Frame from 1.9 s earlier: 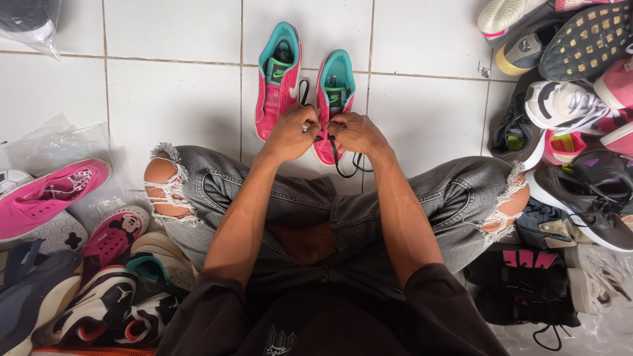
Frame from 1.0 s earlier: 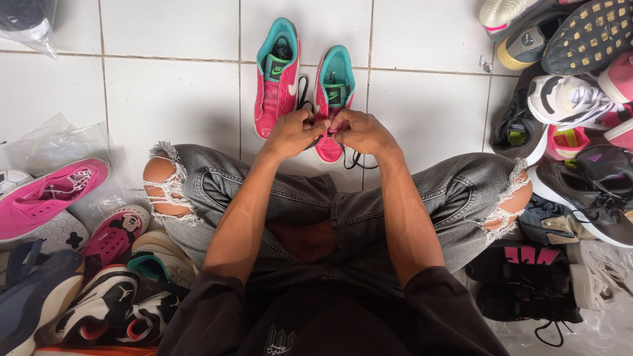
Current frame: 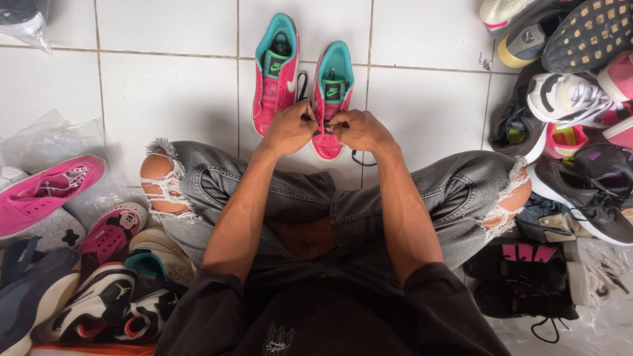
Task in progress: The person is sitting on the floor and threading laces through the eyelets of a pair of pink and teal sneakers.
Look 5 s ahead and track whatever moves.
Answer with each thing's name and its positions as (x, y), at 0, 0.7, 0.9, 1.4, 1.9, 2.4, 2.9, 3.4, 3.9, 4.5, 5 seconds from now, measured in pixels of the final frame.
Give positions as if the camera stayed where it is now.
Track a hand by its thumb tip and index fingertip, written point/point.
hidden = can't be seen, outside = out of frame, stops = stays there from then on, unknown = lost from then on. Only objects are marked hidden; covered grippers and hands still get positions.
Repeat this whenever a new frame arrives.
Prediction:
left hand: (313, 125)/(313, 122) (315, 120)/(313, 122) (314, 120)/(311, 123) (304, 107)/(304, 111) (323, 125)/(317, 118) (318, 126)/(315, 130) (310, 113)/(305, 121) (318, 132)/(313, 126) (313, 121)/(310, 128) (309, 106)/(300, 116) (314, 116)/(308, 105)
right hand: (335, 130)/(330, 129) (324, 122)/(321, 124) (326, 118)/(324, 122) (329, 118)/(328, 125) (321, 124)/(320, 132) (322, 125)/(324, 129) (322, 125)/(323, 129) (322, 127)/(322, 131) (329, 134)/(324, 133) (328, 131)/(325, 132) (329, 127)/(326, 134)

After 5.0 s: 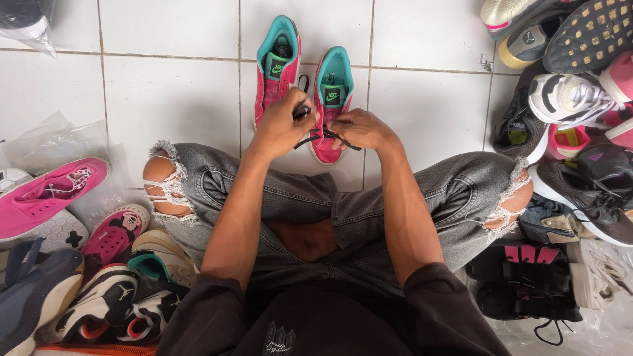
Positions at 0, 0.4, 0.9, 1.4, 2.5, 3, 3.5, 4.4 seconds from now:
left hand: (315, 117)/(308, 106) (313, 134)/(316, 126) (312, 134)/(312, 129) (314, 133)/(316, 129) (315, 132)/(319, 130) (319, 135)/(316, 130) (319, 136)/(317, 133) (317, 131)/(313, 130)
right hand: (329, 128)/(327, 135) (334, 113)/(333, 118) (344, 115)/(340, 115) (337, 135)/(334, 130) (335, 130)/(332, 126) stops

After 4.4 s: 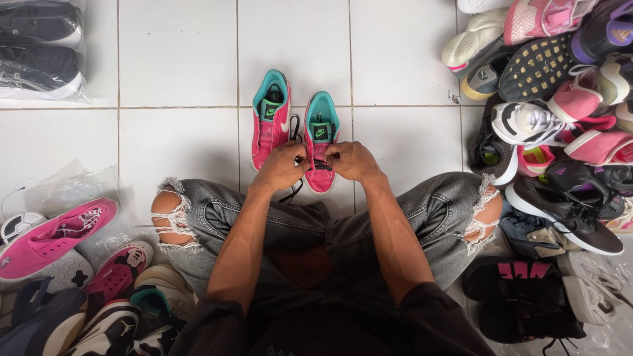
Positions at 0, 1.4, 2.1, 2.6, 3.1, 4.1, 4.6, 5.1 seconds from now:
black shoelace: (316, 165) (308, 170) (315, 156) (323, 150) (318, 154) (303, 152) (294, 168) (308, 169)
left hand: (308, 163)/(305, 162) (311, 181)/(306, 179) (308, 161)/(312, 159) (326, 167)/(326, 157) (311, 159)/(314, 141) (231, 118)/(249, 114) (264, 130)/(271, 121) (307, 157)/(318, 154)
right hand: (326, 160)/(324, 157) (321, 162)/(319, 158) (316, 144)/(312, 148) (331, 129)/(324, 133) (342, 121)/(337, 132) (319, 166)/(325, 175) (305, 175)/(309, 180) (322, 132)/(321, 133)

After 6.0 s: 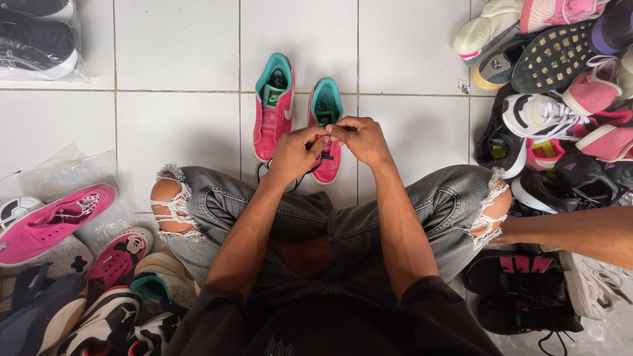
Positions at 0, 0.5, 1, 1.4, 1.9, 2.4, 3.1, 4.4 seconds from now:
black shoelace: (320, 155) (328, 149) (329, 151) (329, 149) (330, 151) (331, 145) (337, 150) (338, 151)
left hand: (325, 138)/(327, 134) (323, 153)/(327, 146) (323, 153)/(331, 152) (327, 151)/(332, 149) (324, 150)/(330, 147) (323, 143)/(330, 140) (323, 145)/(330, 142) (328, 144)/(331, 140)
right hand: (327, 128)/(329, 133) (331, 135)/(344, 138) (336, 135)/(344, 134) (333, 137)/(341, 134) (338, 151)/(340, 150) (349, 135)/(350, 138) (355, 135)/(358, 134) (347, 158)/(351, 161)

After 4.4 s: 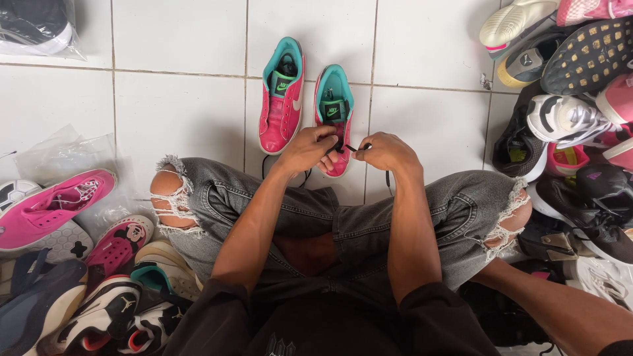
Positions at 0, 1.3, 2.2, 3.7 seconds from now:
left hand: (337, 140)/(340, 134) (329, 134)/(336, 131) (319, 134)/(334, 128) (316, 134)/(327, 129)
right hand: (356, 156)/(360, 159) (350, 147)/(360, 151) (343, 152)/(347, 154) (380, 140)/(383, 143)

